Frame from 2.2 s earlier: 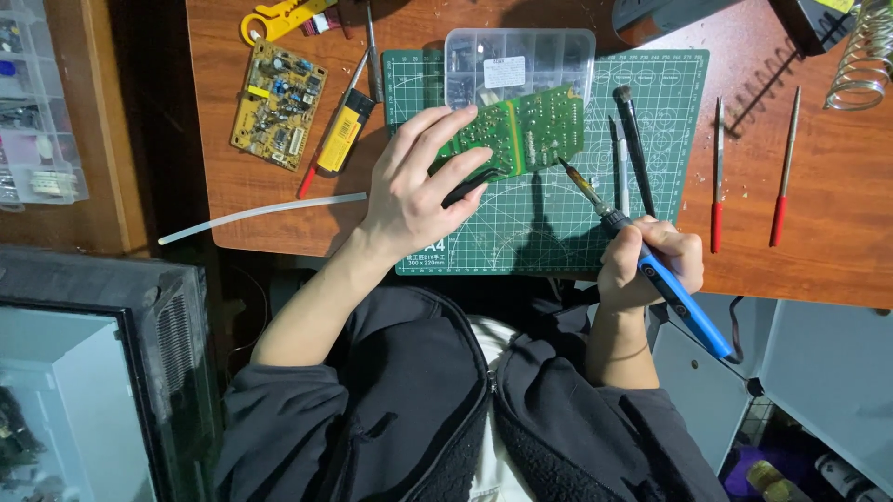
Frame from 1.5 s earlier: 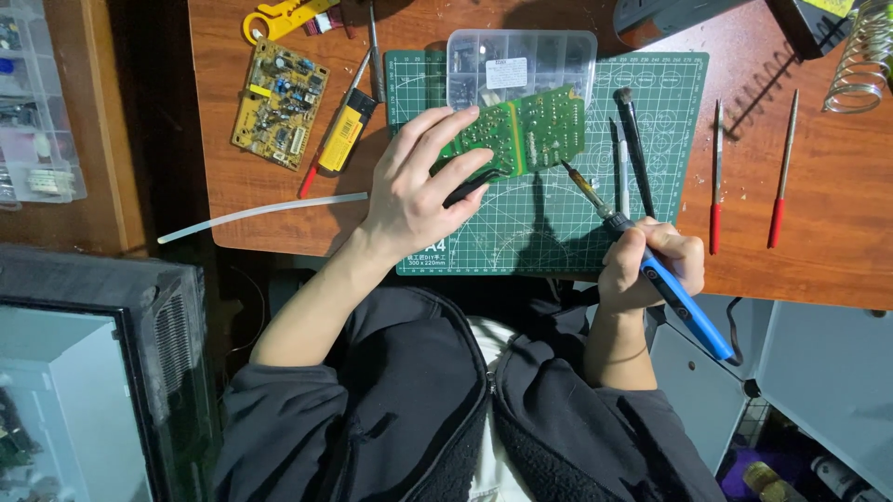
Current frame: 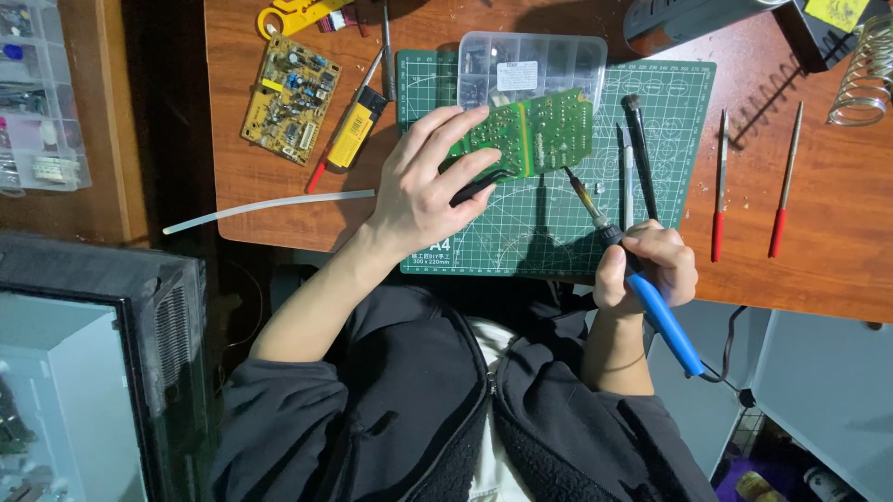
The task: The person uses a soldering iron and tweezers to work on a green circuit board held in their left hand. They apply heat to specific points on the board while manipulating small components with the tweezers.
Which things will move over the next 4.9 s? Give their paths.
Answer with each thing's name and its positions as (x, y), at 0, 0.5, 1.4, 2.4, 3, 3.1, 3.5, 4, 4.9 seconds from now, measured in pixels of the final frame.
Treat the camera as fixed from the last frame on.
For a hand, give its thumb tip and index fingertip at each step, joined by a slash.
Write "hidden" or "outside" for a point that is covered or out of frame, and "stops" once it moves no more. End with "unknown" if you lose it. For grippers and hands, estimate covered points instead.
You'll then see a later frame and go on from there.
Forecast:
blue-handled soldering iron: (632, 272) (649, 265) (637, 264) stops
right hand: (619, 245)/(631, 245) (642, 249)/(653, 248) (629, 239)/(639, 242) (625, 237)/(636, 237) (634, 243)/(642, 246) (633, 241)/(640, 245) (635, 241)/(643, 244) (634, 241)/(641, 243) (624, 244)/(636, 247)

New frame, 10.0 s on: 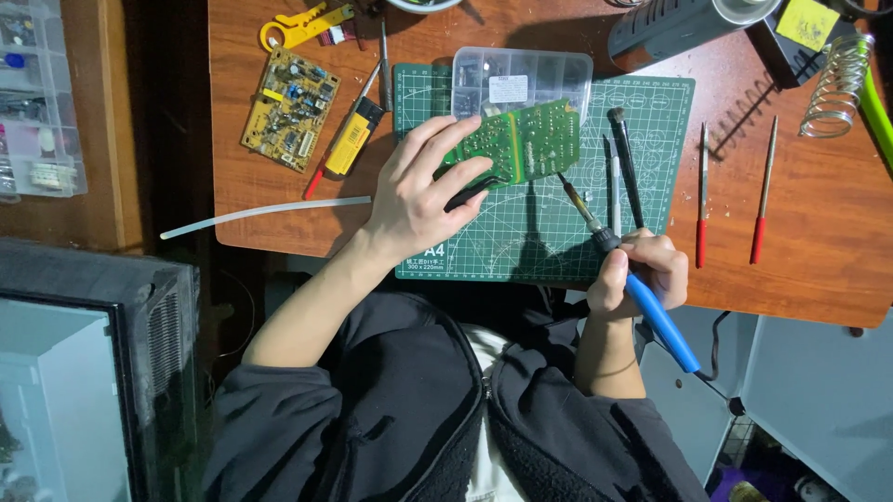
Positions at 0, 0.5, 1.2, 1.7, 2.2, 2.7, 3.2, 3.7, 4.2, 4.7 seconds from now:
blue-handled soldering iron: (627, 273) (623, 272) (631, 270) (634, 275) (611, 273) stops
right hand: (623, 248)/(628, 250) (621, 248)/(627, 251) (625, 244)/(629, 246) (633, 253)/(636, 256) (600, 250)/(607, 252) stops

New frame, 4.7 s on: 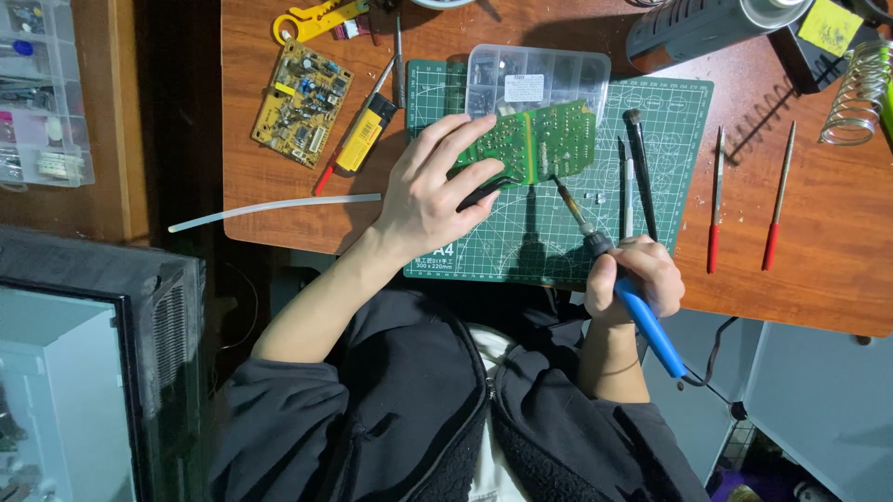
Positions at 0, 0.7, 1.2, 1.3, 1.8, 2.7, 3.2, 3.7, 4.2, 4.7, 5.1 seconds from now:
left hand: (496, 180)/(501, 163) (496, 180)/(502, 164) (495, 181)/(501, 164) (495, 180)/(501, 164) (496, 180)/(502, 164) (496, 180)/(503, 165) (497, 179)/(506, 168) (498, 179)/(507, 166) (501, 184)/(507, 161) (510, 202)/(505, 163) (512, 202)/(504, 161)
right hand: (608, 256)/(615, 258) (616, 254)/(621, 257) (622, 255)/(627, 260) (618, 255)/(625, 260) (613, 256)/(621, 258) (609, 249)/(618, 250) (616, 254)/(623, 255) (614, 251)/(622, 252) (625, 262)/(626, 260) (624, 271)/(619, 267) (625, 261)/(622, 261)

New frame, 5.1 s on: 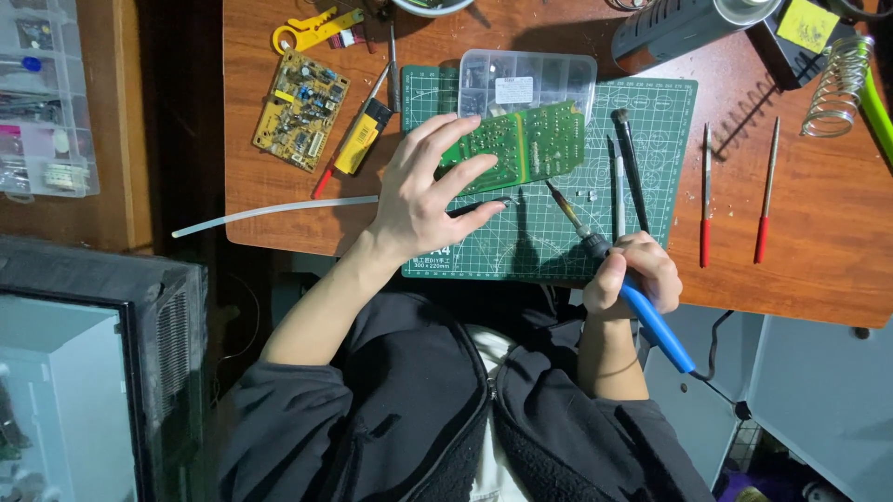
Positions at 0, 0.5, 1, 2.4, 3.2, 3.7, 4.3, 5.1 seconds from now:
blue-handled soldering iron: (618, 278) (607, 265) stops
left hand: (504, 199)/(495, 158) (500, 191)/(501, 145) (499, 185)/(504, 142) (498, 186)/(503, 145) stops
right hand: (617, 254)/(614, 255) (595, 243)/(603, 245) (592, 243)/(599, 245) (590, 249)/(596, 248) (596, 247)/(602, 249) stops

